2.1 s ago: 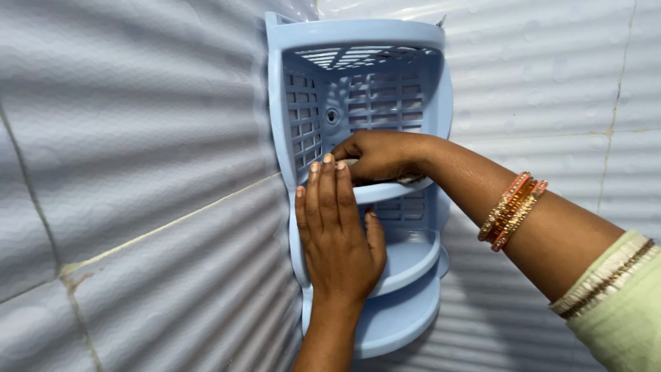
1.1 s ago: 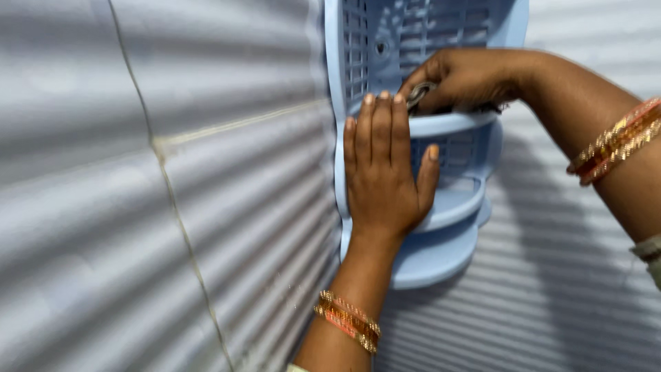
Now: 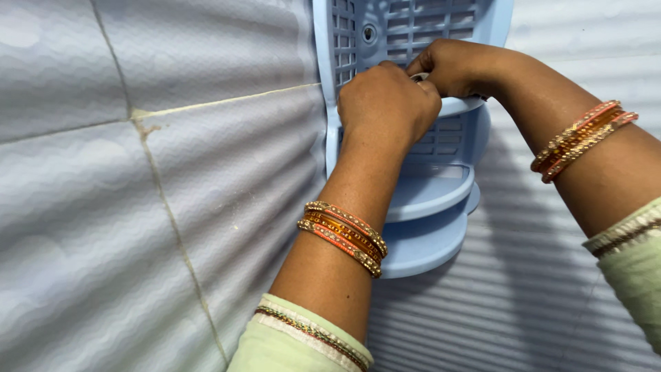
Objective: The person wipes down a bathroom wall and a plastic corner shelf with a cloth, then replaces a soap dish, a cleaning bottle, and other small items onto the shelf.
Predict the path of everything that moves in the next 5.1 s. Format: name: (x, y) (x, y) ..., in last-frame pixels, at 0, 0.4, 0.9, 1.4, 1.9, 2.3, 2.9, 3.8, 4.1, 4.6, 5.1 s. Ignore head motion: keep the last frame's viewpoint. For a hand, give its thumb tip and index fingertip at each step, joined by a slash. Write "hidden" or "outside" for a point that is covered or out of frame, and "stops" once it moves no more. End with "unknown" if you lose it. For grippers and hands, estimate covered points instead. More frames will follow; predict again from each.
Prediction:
patterned cleaning cloth: (420, 79) (420, 70) (455, 80) (506, 107) outside outside outside outside outside outside outside
left hand: (417, 83)/(388, 87) (413, 86)/(378, 44) (416, 74)/(388, 75) (406, 77)/(391, 81) (416, 83)/(411, 13) (415, 86)/(417, 8) outside outside outside outside outside
right hand: (418, 105)/(405, 84) (415, 80)/(421, 90) (455, 62)/(450, 68) (500, 72)/(490, 57) outside outside outside outside outside outside outside

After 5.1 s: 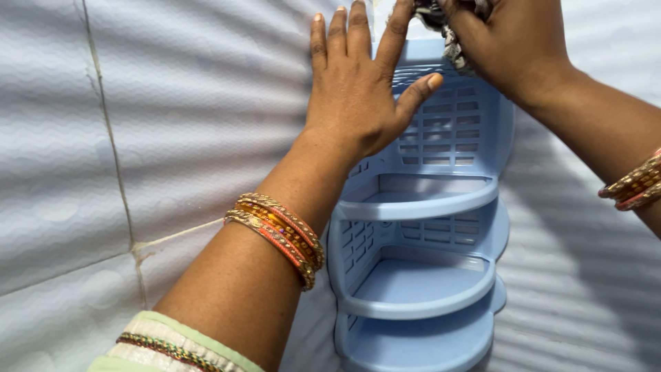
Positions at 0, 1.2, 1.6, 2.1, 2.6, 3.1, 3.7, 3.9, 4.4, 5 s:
patterned cleaning cloth: (452, 31) (589, 16) outside outside outside outside hidden hidden outside outside
left hand: (435, 78)/outside (463, 105)/outside (566, 216)/(572, 105) outside outside outside unknown
right hand: (447, 3)/(452, 12) (581, 81)/(569, 45) (636, 178)/(640, 134) outside outside outside unknown

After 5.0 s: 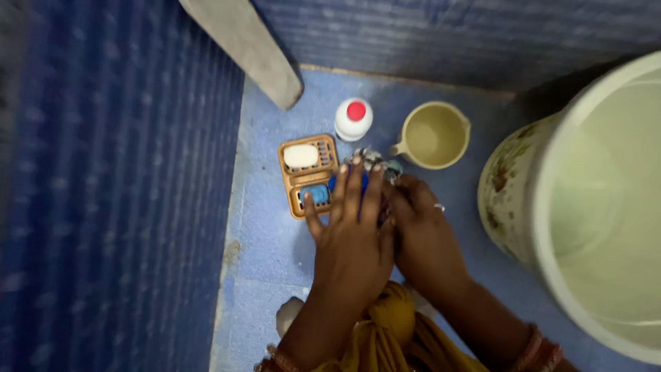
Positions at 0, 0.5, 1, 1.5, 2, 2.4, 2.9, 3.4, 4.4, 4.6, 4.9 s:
patterned cleaning cloth: (380, 170) (378, 173) (397, 211) (397, 211) (397, 211) hidden hidden hidden hidden hidden hidden
white bottle with red cap: (353, 120) (353, 120) (367, 163) (365, 171) (351, 209) hidden hidden hidden hidden hidden hidden
left hand: (389, 222)/(373, 169) (373, 191)/(351, 146) (365, 178)/(350, 137) (362, 174)/(356, 143) (367, 207)/(350, 163) (327, 298)/(238, 173) unknown
right hand: (387, 224)/(383, 183) (385, 196)/(388, 168) (378, 175)/(390, 132) (365, 177)/(383, 141) (367, 211)/(403, 163) (347, 331)/(456, 137) unknown

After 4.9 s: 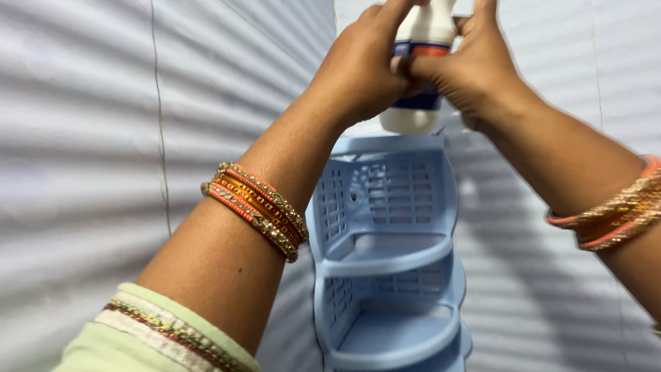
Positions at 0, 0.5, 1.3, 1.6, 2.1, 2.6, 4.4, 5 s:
white bottle with red cap: (421, 50) (379, 57) (376, 62) (380, 63) (375, 73) (366, 74) (441, 99) hidden
left hand: (419, 83)/(421, 6) (380, 100)/(375, 61) (375, 104)/(371, 85) (374, 106)/(359, 66) (372, 98)/(362, 80) (372, 100)/(358, 75) (585, 185)/outside outside
right hand: (407, 66)/outside (377, 95)/(416, 13) (376, 99)/(417, 32) (374, 89)/(422, 26) (369, 106)/(419, 36) (372, 107)/(409, 46) (658, 164)/outside outside

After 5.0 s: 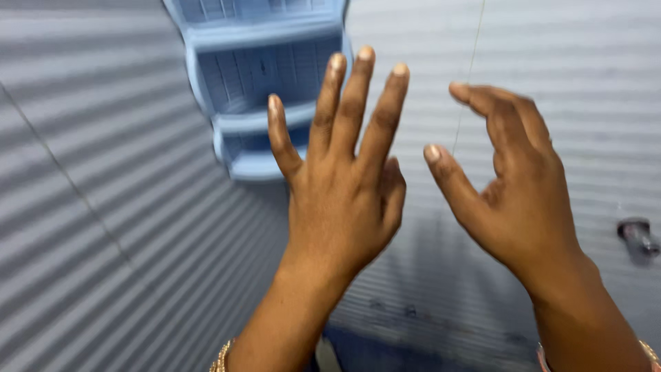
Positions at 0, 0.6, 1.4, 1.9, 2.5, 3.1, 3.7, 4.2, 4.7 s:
orange soap dish with soap bars: hidden outside outside outside outside outside outside outside (385, 366)
left hand: (378, 165)/(397, 74) (393, 329)/(384, 279) outside outside outside outside outside outside outside/(340, 368)
right hand: (430, 153)/(459, 92) (402, 316)/(408, 284) outside outside outside outside outside outside (442, 370)/(430, 354)

